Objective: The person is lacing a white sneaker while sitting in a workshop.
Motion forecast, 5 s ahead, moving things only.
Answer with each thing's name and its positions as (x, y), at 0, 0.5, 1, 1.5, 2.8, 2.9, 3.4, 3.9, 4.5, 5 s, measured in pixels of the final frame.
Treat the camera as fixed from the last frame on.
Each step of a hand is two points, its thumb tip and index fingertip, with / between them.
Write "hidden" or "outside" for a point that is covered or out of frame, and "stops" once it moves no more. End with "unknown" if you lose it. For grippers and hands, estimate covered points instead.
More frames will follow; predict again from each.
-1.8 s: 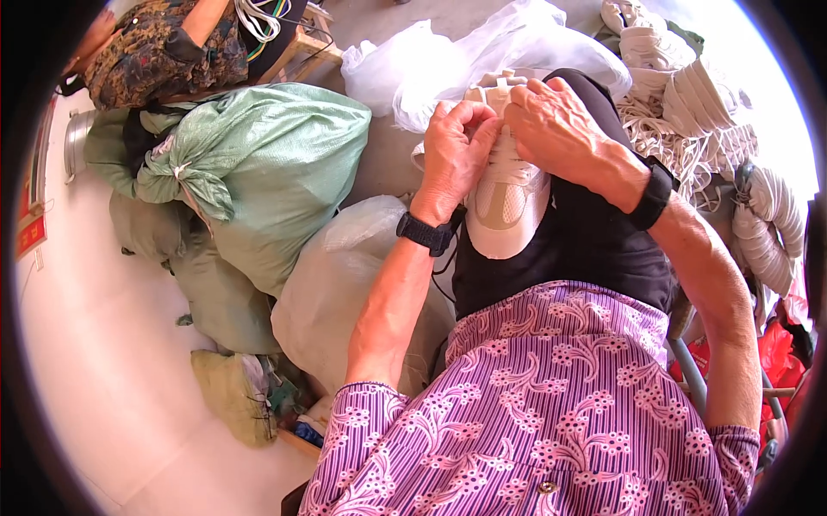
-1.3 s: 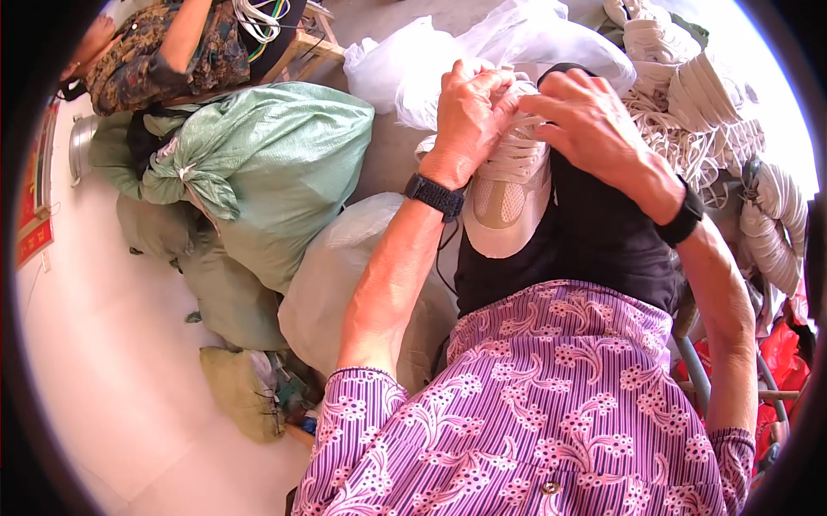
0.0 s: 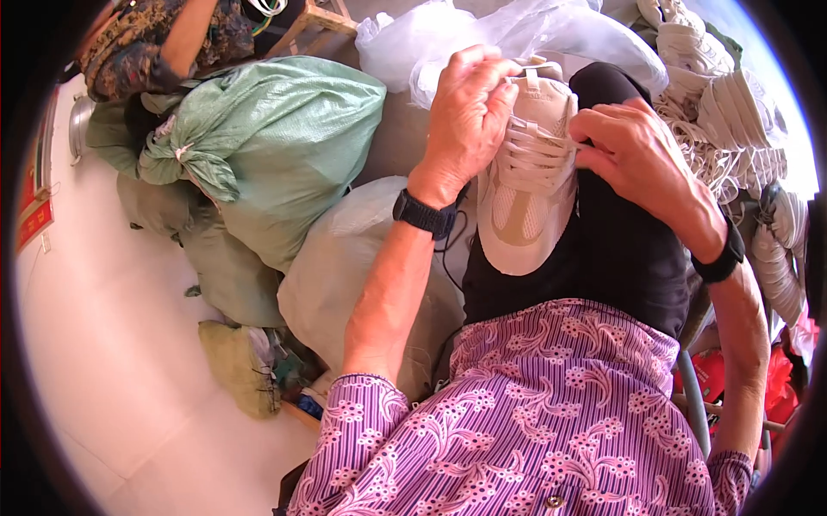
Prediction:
white sneaker: (527, 173) (546, 186) (551, 188) (543, 173) (543, 173) (543, 173) (543, 173) (525, 168) (529, 169) (523, 178)
white shoelace: (535, 142) (556, 155) (565, 157) (562, 147) (538, 137) (536, 135) (539, 139) (531, 138) (542, 136) (540, 141)
left hand: (515, 86)/(513, 68) (536, 87)/(535, 81) (531, 78)/(535, 78) (507, 78)/(505, 94) (247, 170)/(247, 163) (237, 190)/(238, 183) (279, 167)/(289, 162) (485, 109)/(484, 109) (512, 106)/(504, 108) (503, 114)/(509, 129)
right hand: (585, 156)/(594, 143) (603, 171)/(613, 180) (630, 167)/(638, 169) (655, 164)/(662, 165) (638, 114)/(626, 78) (615, 117)/(606, 106) (601, 142)/(613, 147) (587, 135)/(597, 141) (589, 134)/(599, 137) (530, 97)/(516, 90)

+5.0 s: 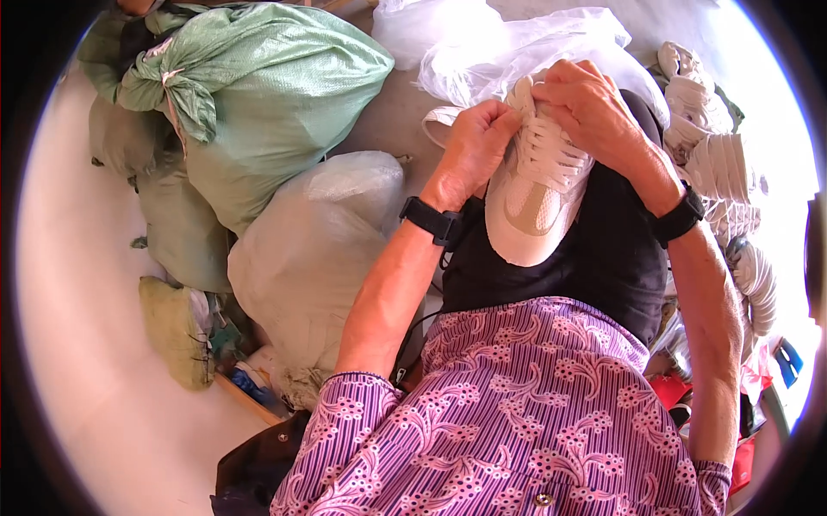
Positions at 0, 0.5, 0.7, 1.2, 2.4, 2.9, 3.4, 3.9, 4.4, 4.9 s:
white shoelace: (549, 146) (551, 139) (553, 135) (531, 132) (560, 149) (601, 150) (576, 137) (559, 137) (561, 145) (545, 131)
left hand: (520, 112)/(520, 128) (494, 97)/(505, 107) (427, 58)/(447, 55) (471, 81)/(487, 81) (556, 122)/(558, 124) (587, 153)/(579, 150) (600, 123)/(595, 127) (596, 93)/(588, 97) (604, 117)/(593, 115) (447, 25)/(464, 34)
right hand: (553, 104)/(540, 94) (594, 95)/(596, 96) (660, 108)/(659, 108) (744, 157)/(743, 158) (589, 131)/(592, 131) (654, 73)/(633, 79) (773, 163)/(775, 150) (624, 122)/(615, 121) (761, 200)/(756, 173) (734, 253)/(737, 226)

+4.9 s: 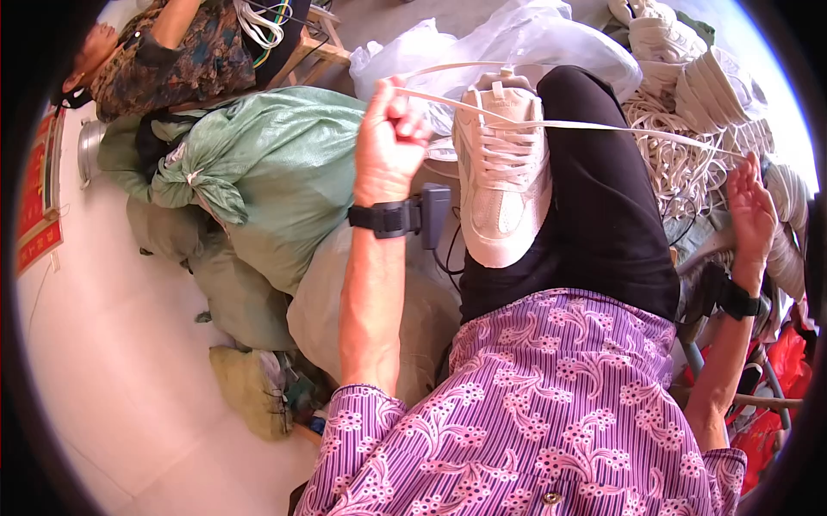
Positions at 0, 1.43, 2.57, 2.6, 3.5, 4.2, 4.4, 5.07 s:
left hand: (381, 79)/(399, 79) (457, 105)/(466, 111) (464, 120)/(461, 126) (463, 120)/(460, 125) (465, 116)/(467, 129) (474, 113)/(468, 120) (474, 115)/(469, 124) (473, 115)/(470, 128)
right hand: (757, 185)/(750, 154) (546, 124)/(552, 125) stops

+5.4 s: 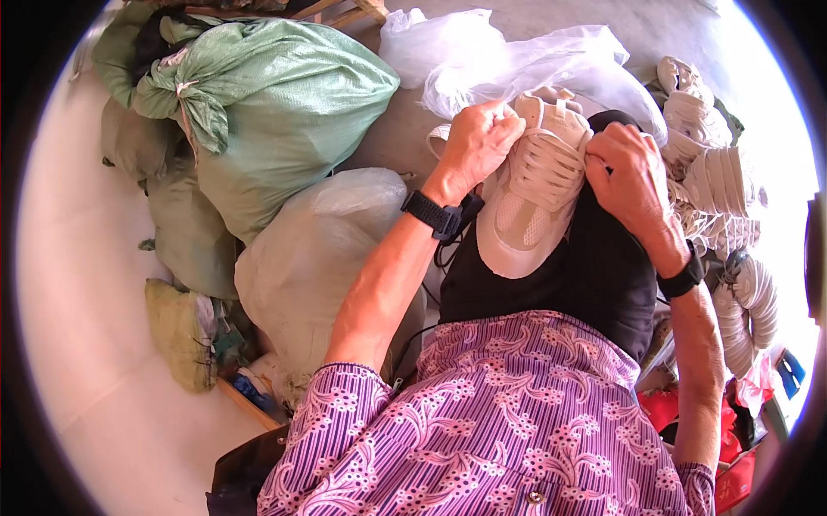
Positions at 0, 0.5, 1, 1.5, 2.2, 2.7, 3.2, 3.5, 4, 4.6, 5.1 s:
white shoelace: (547, 154) (540, 159) (544, 163) (542, 164) (544, 150) (540, 150) (555, 167) (549, 173) (559, 171) (549, 156) (544, 150)
left hand: (525, 122)/(513, 133) (516, 125)/(515, 139) (522, 124)/(520, 134) (520, 126)/(520, 135) (465, 85)/(473, 79) (490, 95)/(493, 95) (571, 128)/(565, 129) (569, 142)/(570, 145) (558, 145)/(550, 141) (436, 25)/(428, 26) (491, 100)/(480, 101)
right hand: (597, 152)/(599, 149) (544, 124)/(533, 115) (543, 127)/(538, 120) (537, 127)/(533, 123) (686, 143)/(685, 142) (695, 148)/(695, 149) (599, 158)/(601, 155) (593, 158)/(595, 157) (586, 173)/(594, 160) (608, 179)/(615, 171) (598, 135)/(594, 126)

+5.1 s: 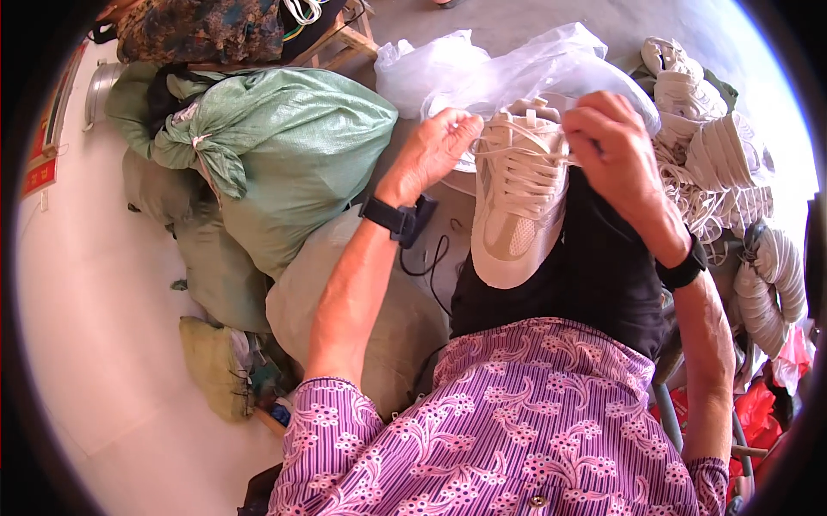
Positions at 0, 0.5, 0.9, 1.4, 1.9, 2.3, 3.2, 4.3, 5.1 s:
left hand: (472, 121)/(465, 123) (488, 139)/(484, 138) (522, 127)/(521, 114) (497, 121)/(483, 125) (469, 115)/(474, 126) (463, 110)/(468, 128) (361, 103)/(388, 104) (449, 90)/(453, 90) (487, 127)/(483, 137)
right hand: (572, 135)/(567, 127) (538, 137)/(535, 133) (539, 143)/(524, 132) (601, 149)/(602, 148) (578, 154)/(578, 156) (601, 139)/(597, 131) (693, 160)/(680, 144) (575, 147)/(576, 147) (568, 144)/(570, 143)

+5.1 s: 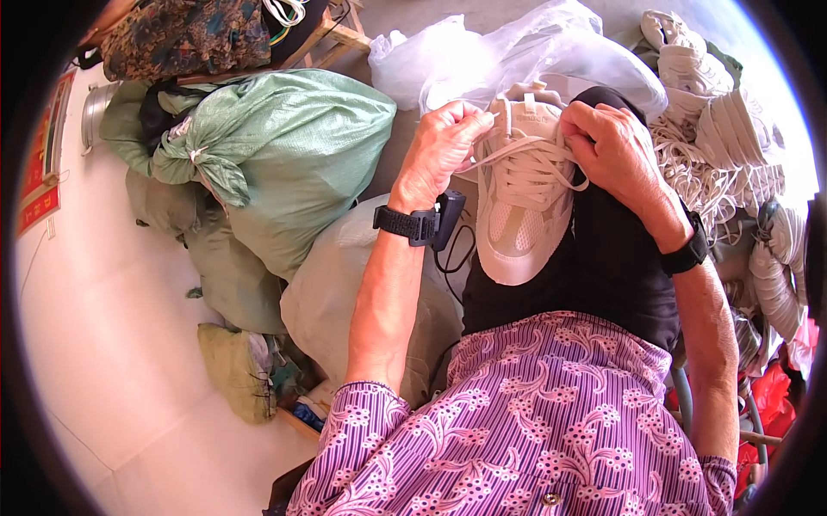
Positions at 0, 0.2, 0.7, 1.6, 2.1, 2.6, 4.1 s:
white shoelace: (530, 156) (529, 155) (535, 155) (538, 157) (536, 152) (549, 161) (530, 148)
left hand: (490, 116)/(487, 127) (489, 122)/(487, 126) (512, 111)/(502, 125) (488, 101)/(489, 111) (485, 103)/(485, 106) (553, 113)/(549, 110) (485, 79)/(476, 80)
right hand: (576, 129)/(578, 128) (575, 130)/(576, 129) (578, 130)/(578, 129) (537, 107)/(534, 104) (602, 101)/(602, 102) (590, 131)/(594, 129) (589, 151)/(592, 150)

